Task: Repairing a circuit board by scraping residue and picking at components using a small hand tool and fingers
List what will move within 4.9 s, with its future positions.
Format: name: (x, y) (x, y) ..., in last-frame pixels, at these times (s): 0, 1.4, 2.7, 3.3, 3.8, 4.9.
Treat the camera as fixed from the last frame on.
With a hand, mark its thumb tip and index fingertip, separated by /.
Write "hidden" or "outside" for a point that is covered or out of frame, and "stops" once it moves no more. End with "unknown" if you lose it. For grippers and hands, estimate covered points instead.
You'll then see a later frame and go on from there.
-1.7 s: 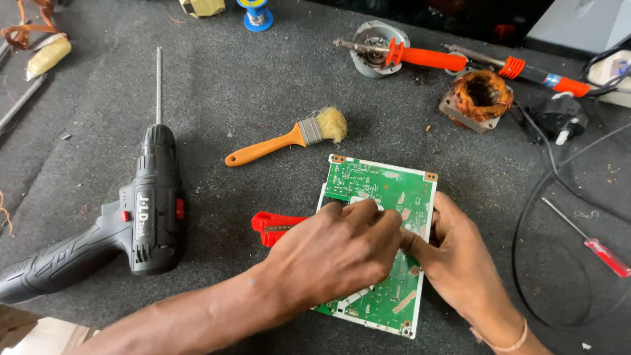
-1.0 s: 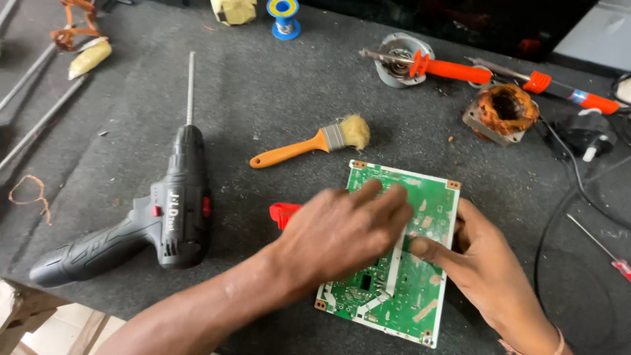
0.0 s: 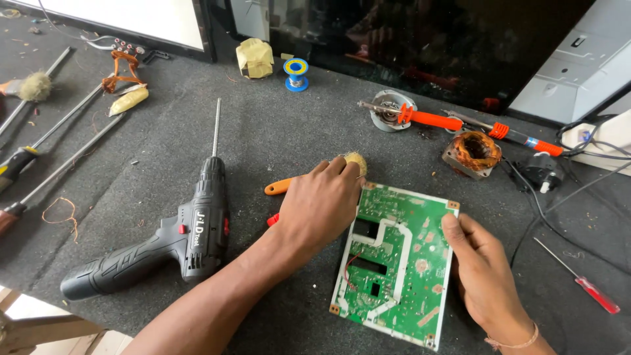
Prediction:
green circuit board: (396, 263) (403, 247) (404, 247) (403, 247) (425, 226) (435, 215)
red utility knife: (278, 219) (289, 213) (290, 216) (290, 217) (288, 226) (371, 218)
left hand: (359, 181)/(349, 183) (351, 192)/(356, 188) (352, 192)/(355, 189) (352, 194)/(356, 190) (375, 184)/(364, 177) (384, 229)/(360, 212)
right hand: (448, 220)/(439, 233) (456, 212)/(443, 226) (452, 214)/(435, 217) (463, 212)/(461, 237) (469, 209)/(466, 197) (464, 215)/(477, 189)

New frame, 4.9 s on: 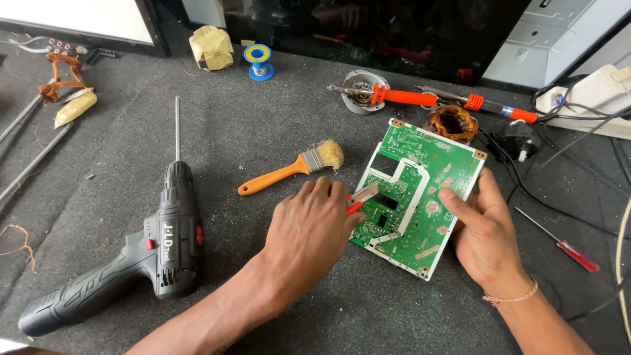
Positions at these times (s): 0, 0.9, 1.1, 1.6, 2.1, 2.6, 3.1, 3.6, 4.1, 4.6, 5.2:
green circuit board: (414, 198) (421, 204) (428, 204) (419, 203) (426, 219) (436, 232) (436, 253) (432, 260) stops
red utility knife: (350, 208) (367, 206) (361, 198) (343, 210) (344, 207) (349, 217) (361, 222) (337, 238) (324, 219) (330, 236) (328, 239)
left hand: (365, 218)/(338, 204) (378, 215)/(370, 196) (371, 201)/(362, 185) (369, 221)/(346, 214) (371, 219)/(350, 205) (384, 226)/(387, 197) (384, 236)/(387, 191) (384, 233)/(371, 228) (369, 228)/(371, 227) (385, 245)/(380, 247) (385, 249)/(381, 250)
right hand: (443, 195)/(454, 167) (436, 204)/(441, 172) (452, 198)/(456, 176) (494, 183)/(474, 163) (443, 215)/(467, 170) (431, 221)/(462, 162) (420, 230)/(430, 198) (413, 231)/(417, 205) (415, 229)/(409, 205) (413, 230)/(402, 205) (407, 238)/(399, 205)

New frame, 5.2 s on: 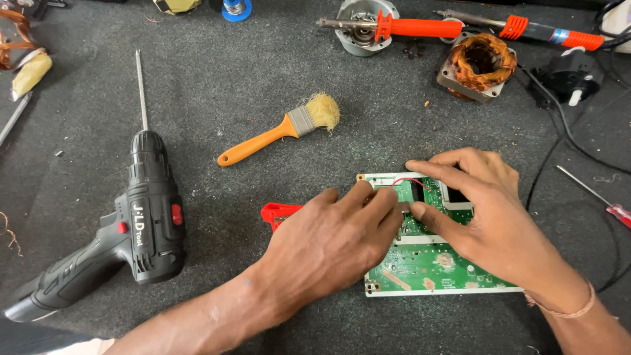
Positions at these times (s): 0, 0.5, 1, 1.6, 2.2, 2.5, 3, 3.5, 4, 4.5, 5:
red utility knife: (315, 215) (316, 218) (318, 215) (320, 212) (320, 217) (321, 217) (318, 223) (318, 221) (314, 223) (317, 227) (315, 231)
left hand: (384, 224)/(379, 226) (386, 221)/(380, 232) (386, 222)/(379, 227) (378, 223)/(375, 227) (380, 227)/(375, 225) (375, 229)/(373, 235) (380, 238)/(379, 231) (379, 238)/(375, 238) (377, 242)/(373, 242) (378, 244)/(373, 234) (375, 254)/(373, 246)
right hand: (413, 209)/(404, 169) (408, 220)/(404, 171) (405, 215)/(400, 166) (401, 213)/(399, 170) (399, 213)/(397, 173) (399, 214)/(398, 172) (400, 216)/(396, 175) (399, 212)/(397, 176) (398, 221)/(394, 177) (402, 220)/(392, 184) (401, 224)/(392, 182)

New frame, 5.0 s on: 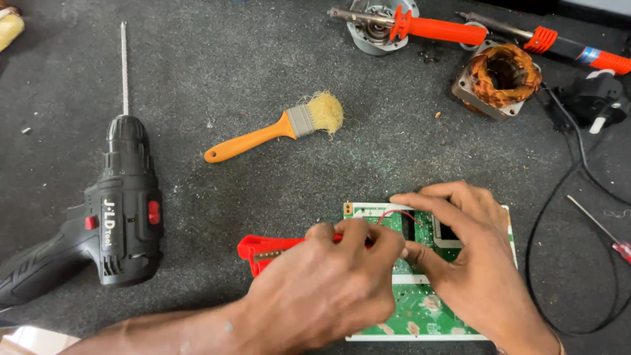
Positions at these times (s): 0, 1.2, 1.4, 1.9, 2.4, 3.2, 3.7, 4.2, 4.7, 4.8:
green circuit board: (430, 272) (426, 280) (423, 284) (419, 284) (415, 285) (409, 282) stops
red utility knife: (306, 247) (309, 260) (304, 265) (296, 270) (295, 266) (291, 277) stops
left hand: (369, 278)/(367, 269) (377, 283)/(362, 272) (393, 300)/(366, 271) (384, 295)/(356, 274) (372, 290)/(354, 283) (376, 290)/(352, 269) (377, 287)/(350, 270) (369, 284)/(349, 270) (373, 286)/(356, 268) (380, 292)/(354, 272)
right hand: (398, 245)/(393, 200) (393, 255)/(388, 213) (393, 265)/(383, 221) (391, 269)/(381, 220) (390, 270)/(378, 221) (392, 262)/(377, 223) (391, 263)/(377, 226) (391, 263)/(379, 225) (391, 254)/(380, 224) (390, 264)/(379, 226)

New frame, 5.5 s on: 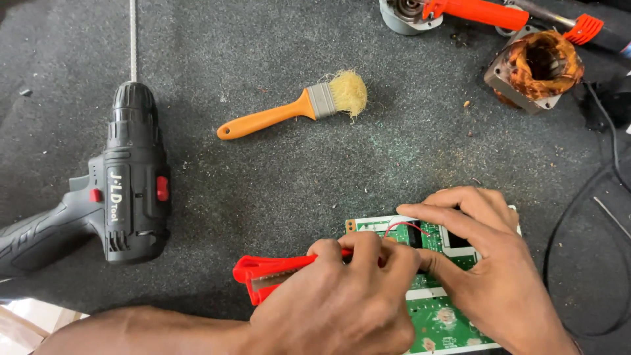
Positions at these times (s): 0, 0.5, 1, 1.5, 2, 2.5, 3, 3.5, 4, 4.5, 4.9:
green circuit board: (438, 280) (439, 284) (438, 284) (443, 282) (478, 267) (438, 251) (393, 279) (473, 209) (395, 219) (399, 210) (400, 203)
red utility knife: (310, 265) (310, 266) (307, 270) (282, 219) (263, 193) (339, 181) (407, 170) (390, 143) (286, 254) (331, 241) (324, 234)
left hand: (398, 284)/(375, 271) (404, 288)/(377, 263) (398, 289)/(371, 275) (395, 230)/(376, 235) (418, 193)/(400, 181) (394, 160)/(377, 162) (409, 186)/(381, 185) (392, 159)/(365, 162) (427, 281)/(435, 224) (403, 263)/(425, 236) (402, 252)/(391, 254)
right hand: (408, 251)/(401, 215) (409, 251)/(399, 219) (407, 257)/(398, 219) (448, 228)/(441, 188) (487, 215)/(493, 198) (479, 221)/(468, 222) (497, 196)/(493, 157) (572, 166)/(567, 155) (489, 196)/(495, 176) (455, 227)/(447, 168) (445, 260)/(452, 164)

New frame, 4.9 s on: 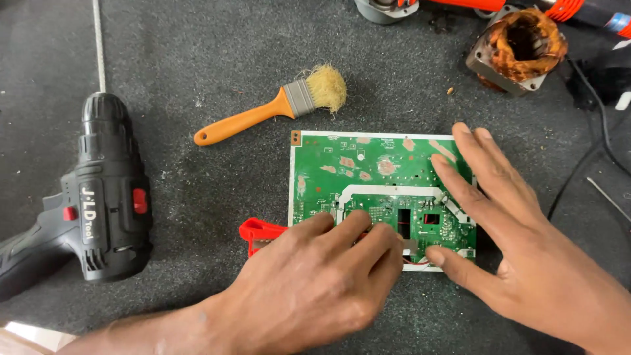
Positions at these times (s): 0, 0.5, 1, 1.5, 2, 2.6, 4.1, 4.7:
red utility knife: (306, 240) (307, 244) (309, 253) (310, 257) stops
left hand: (386, 252)/(376, 255) (392, 267)/(374, 277) (398, 272)/(379, 266) (403, 275)/(383, 254) (397, 277)/(384, 263) (401, 274)/(383, 275) (398, 269)/(382, 276) (396, 277)/(389, 279)
right hand: (434, 256)/(433, 158) (428, 258)/(432, 156) (417, 262)/(435, 155) (414, 261)/(434, 155) (417, 256)/(437, 154) (422, 254)/(435, 156) stops

